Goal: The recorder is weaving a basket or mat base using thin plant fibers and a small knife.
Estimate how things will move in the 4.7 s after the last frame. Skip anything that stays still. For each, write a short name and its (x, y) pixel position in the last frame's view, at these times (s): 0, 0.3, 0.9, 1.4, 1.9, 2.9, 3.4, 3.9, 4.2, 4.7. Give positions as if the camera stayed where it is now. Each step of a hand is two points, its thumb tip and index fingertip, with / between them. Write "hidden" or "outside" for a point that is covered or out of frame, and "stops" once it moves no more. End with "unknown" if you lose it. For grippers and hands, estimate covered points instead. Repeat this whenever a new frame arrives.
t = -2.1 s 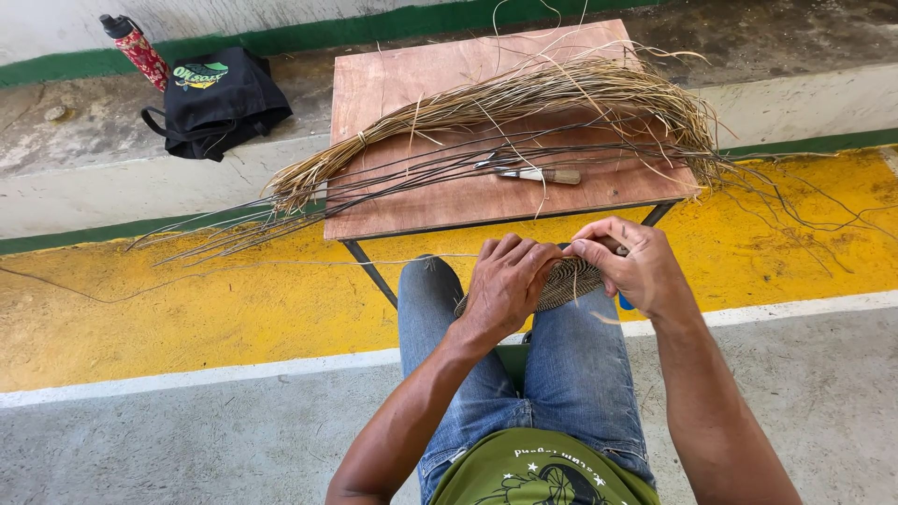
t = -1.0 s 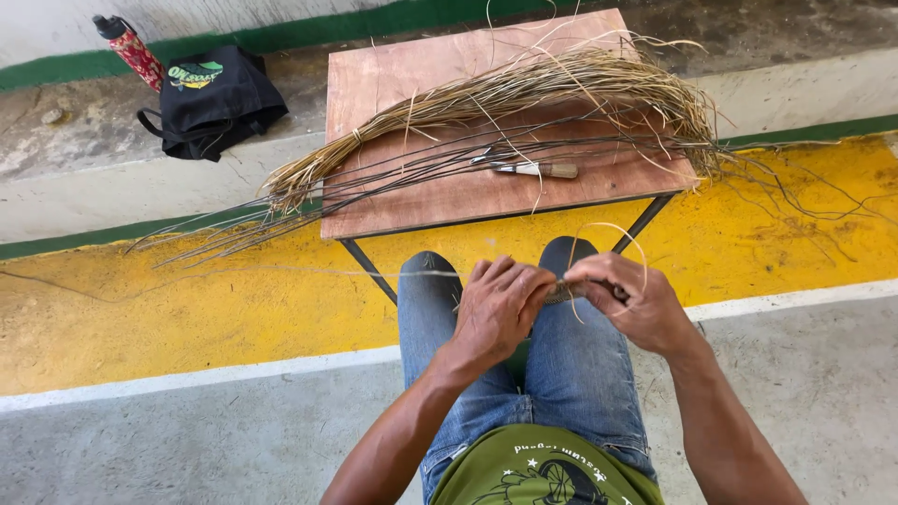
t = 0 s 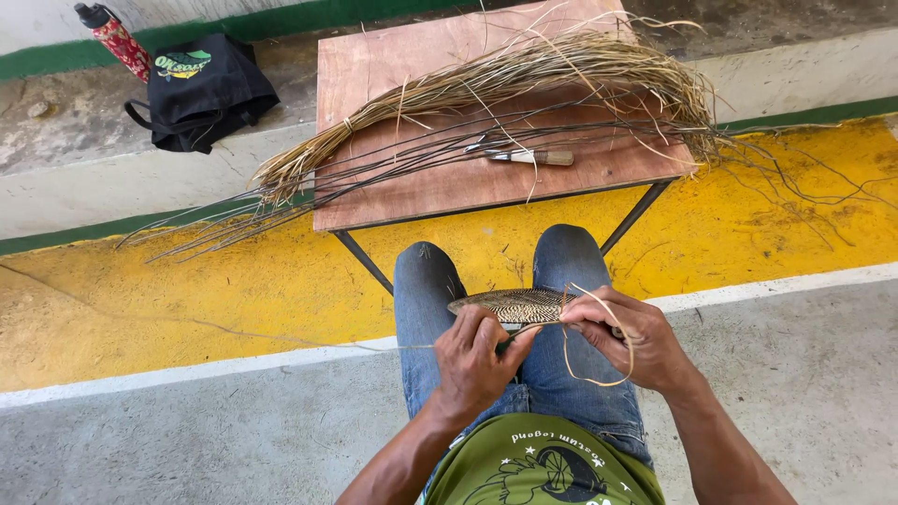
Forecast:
round woven basket base: (522, 306) (522, 302) (541, 284) (541, 270) (551, 268) (545, 271) (547, 275) (549, 276) stops
awl with blue-tipped handle: (616, 331) (613, 324) (609, 288) (615, 277) (636, 219) (608, 264) (663, 294) (843, 339) (780, 307) (630, 239)
pale weaving fiber strip: (627, 358) (625, 349) (607, 244) (640, 176) (624, 113) (592, 144) (588, 195) (732, 291) (649, 320) (546, 292)
left hand: (537, 336)/(501, 340) (544, 326)/(505, 333) (534, 286)/(534, 274) (537, 258)/(542, 242) (538, 244)/(554, 227) (539, 244)/(579, 214) (549, 245)/(583, 220) (557, 251)/(584, 231) (558, 250)/(566, 235) (556, 254)/(562, 241)
right hand: (576, 327)/(568, 313) (574, 325)/(566, 311) (573, 291)/(565, 277) (577, 254)/(584, 250) (596, 207)/(603, 205) (570, 245)/(581, 232) (634, 260)/(644, 255) outside outside/(862, 288) (591, 224)/(592, 213)

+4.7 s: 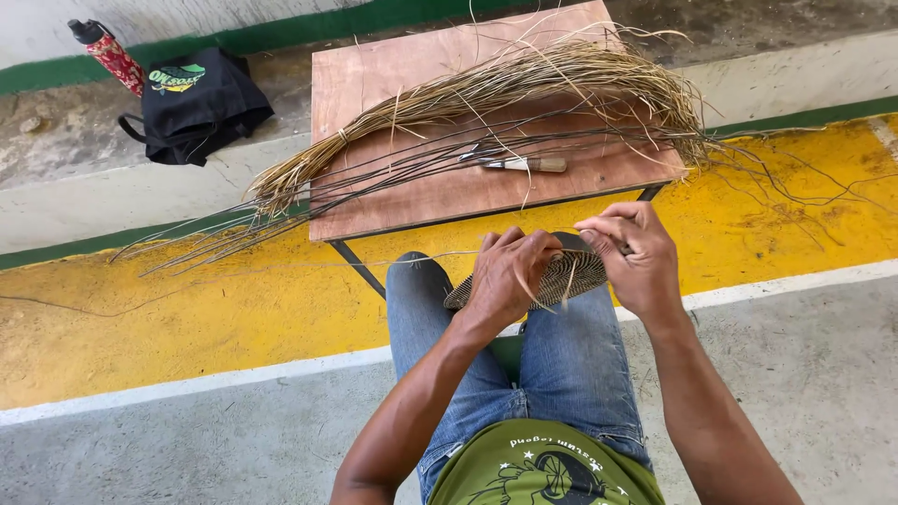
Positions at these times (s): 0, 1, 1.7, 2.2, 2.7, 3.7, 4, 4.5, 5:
awl with blue-tipped handle: (622, 247) (632, 280) (640, 284) (634, 266) (628, 249) (623, 284) (630, 285) (756, 316) (613, 240)
pale weaving fiber strip: (540, 300) (651, 266) (644, 240) (628, 183) (628, 155) (565, 192) (571, 223) (637, 271) (559, 289)
left hand: (550, 262)/(555, 249) (555, 262)/(557, 254) (565, 259)/(559, 253) (554, 242)/(555, 232) (561, 263)/(571, 250) (545, 243)/(577, 219) (552, 240)/(581, 223) (545, 248)/(565, 212) (551, 247)/(552, 238)
right hand: (583, 232)/(584, 221) (584, 241)/(578, 246) (580, 248)/(579, 252) (570, 271)/(581, 249) (603, 233)/(609, 232) (593, 259)/(597, 254) (598, 261)/(602, 256) (858, 288)/(817, 318) (580, 226)/(582, 215)

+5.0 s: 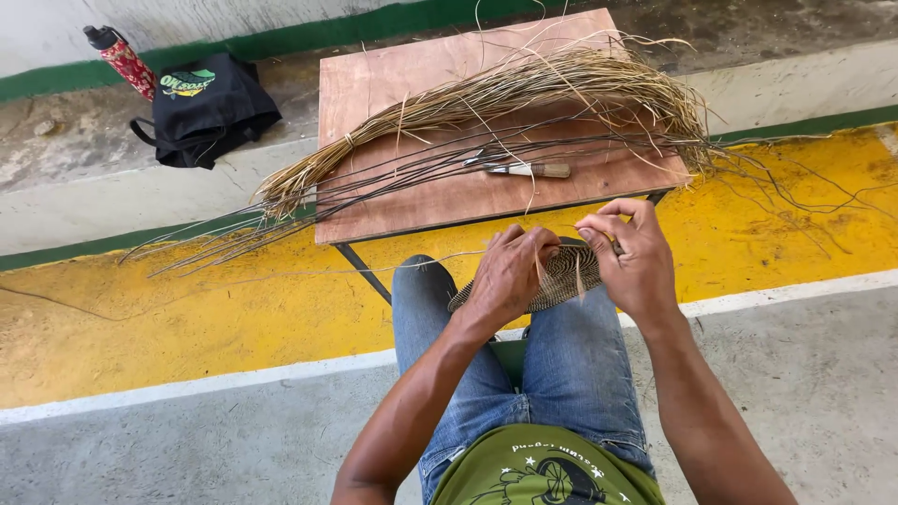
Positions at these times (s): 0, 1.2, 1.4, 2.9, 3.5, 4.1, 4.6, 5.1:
awl with blue-tipped handle: (616, 247) (617, 249) (613, 253) (623, 224) (600, 270) (621, 287) (688, 312) (779, 300)
pale weaving fiber strip: (561, 295) (600, 293) (597, 296) (622, 157) (584, 159) (573, 243) (581, 275) (660, 268)
left hand: (554, 252)/(555, 244) (554, 259)/(557, 253) (553, 262)/(557, 254) (545, 261)/(586, 228) (544, 253)/(580, 224) (549, 249)/(582, 226) (550, 261)/(582, 240) (550, 255)/(570, 223)
right hand: (583, 232)/(585, 221) (588, 238)/(581, 245) (581, 244)/(577, 247) (593, 216)/(597, 213) (573, 246)/(579, 236) (594, 268)/(597, 259) (662, 271)/(657, 274) (807, 250)/(810, 261)

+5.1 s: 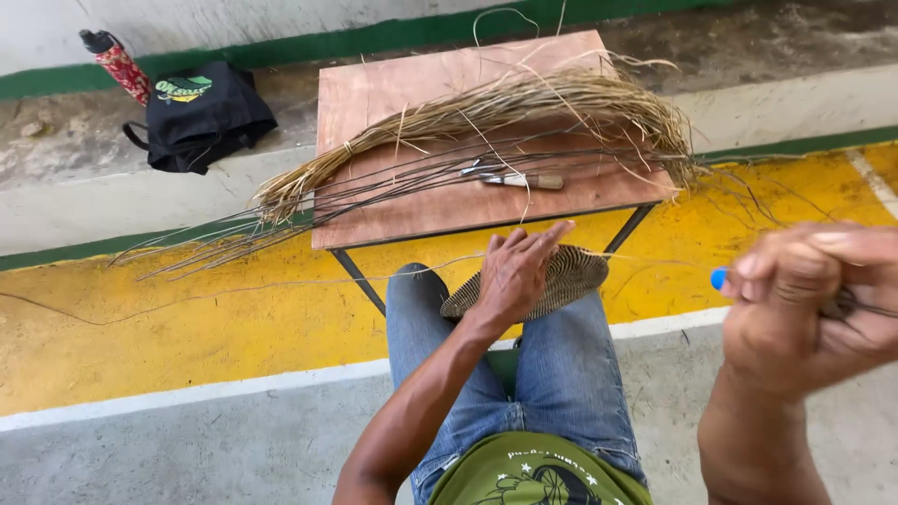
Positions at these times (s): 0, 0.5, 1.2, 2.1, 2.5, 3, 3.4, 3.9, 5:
round woven basket base: (549, 282) (552, 281) (554, 254) (558, 260) (560, 260) (552, 262) stops
awl with blue-tipped handle: (772, 290) (618, 257) (556, 346) (567, 311) (576, 313) (566, 303) (572, 306) (563, 297) (563, 307)
pale weaving fiber strip: (657, 261) (552, 305) (643, 294) (659, 329) (600, 292) (635, 292) (641, 292) (632, 293) (630, 296)
left hand: (547, 252)/(567, 221) (559, 273)/(564, 250) (544, 256)/(535, 246) (554, 274)/(546, 265) (560, 280)/(552, 271) (551, 276)/(544, 262) (550, 278)/(545, 266) (548, 278)/(539, 266) (547, 281)/(537, 277)
right hand: (798, 241)/(801, 252) (587, 237)/(587, 227) (553, 364)/(548, 329) (567, 305)/(562, 279) (575, 302)/(567, 273) (566, 302)/(559, 267) (573, 296)/(564, 267) (563, 299)/(560, 266) (561, 300)/(560, 272)

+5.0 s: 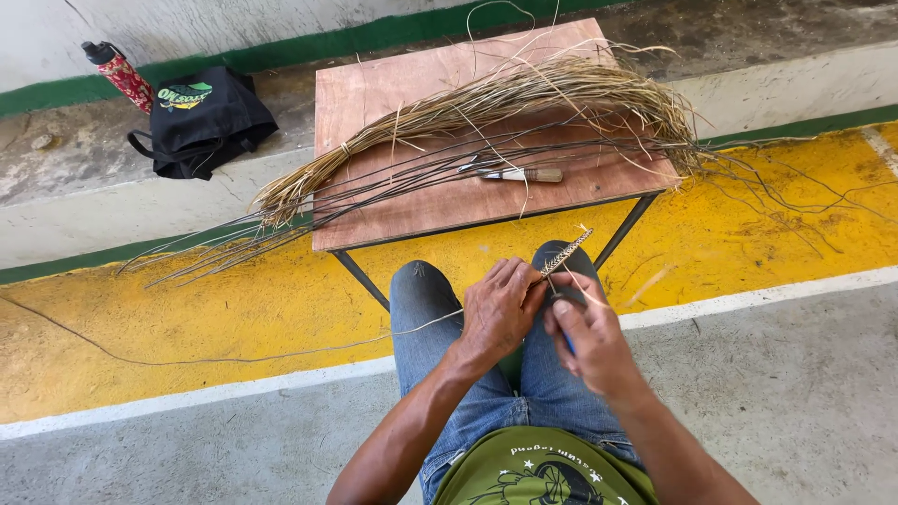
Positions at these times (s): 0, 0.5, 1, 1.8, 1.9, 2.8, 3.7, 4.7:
round woven basket base: (549, 268) (545, 266) (541, 268) (540, 265) (540, 265) (542, 263) (543, 265) (546, 318)
awl with blue-tipped handle: (561, 311) (556, 303) (551, 301) (546, 304) (546, 305) (549, 301) (548, 303) (620, 332)
pale weaving fiber strip: (629, 300) (620, 297) (604, 306) (595, 297) (612, 303) (617, 296) (615, 299) (553, 424)
left hand: (545, 286)/(535, 282) (540, 282)/(531, 274) (535, 286)/(526, 276) (530, 285)/(519, 278) (531, 285)/(521, 278) (536, 283)/(526, 278) (534, 288)/(524, 280) (543, 328)/(537, 316)
right hand: (559, 305)/(558, 276) (553, 311)/(548, 277) (553, 306)/(544, 278) (545, 314)/(538, 280) (545, 312)/(540, 279) (544, 308)/(542, 275) (554, 307)/(541, 287) (580, 335)/(582, 321)

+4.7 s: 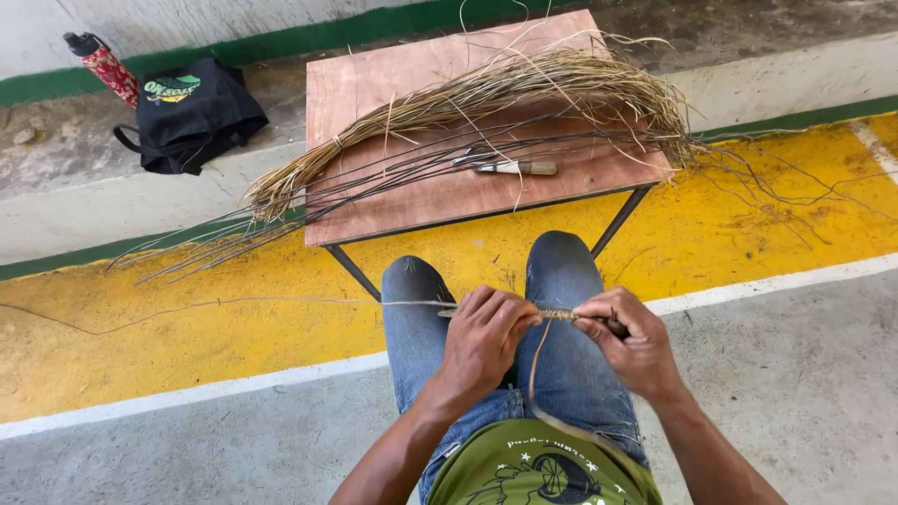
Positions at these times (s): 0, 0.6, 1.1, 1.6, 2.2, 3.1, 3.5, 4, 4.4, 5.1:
round woven basket base: (542, 313) (543, 298) (550, 290) (550, 287) (550, 289) (554, 289) stops
awl with blue-tipped handle: (615, 325) (607, 312) (609, 292) (635, 267) (732, 255) (637, 259) (629, 260) (626, 260) (625, 252) (615, 271)
pale weaving fiber strip: (550, 418) (638, 398) (673, 383) (742, 248) (647, 233) (626, 313) (613, 319) (609, 305) (617, 278) (634, 206)
left hand: (539, 323)/(532, 310) (551, 309)/(534, 302) (561, 275)/(559, 266) (560, 270)/(557, 263) (560, 270)/(559, 264) (560, 277)/(559, 268) (562, 277)/(559, 269) (563, 275)/(559, 270) (563, 270)/(561, 266) (556, 265)/(558, 253)
right hand: (575, 329)/(577, 315) (571, 303)/(575, 291) (576, 285)/(589, 261) (608, 252)/(612, 249) (701, 218)/(702, 205) (603, 245)/(604, 244) (595, 250)/(599, 242) (590, 254)/(593, 242) (585, 253)/(586, 226) (584, 252)/(590, 244)

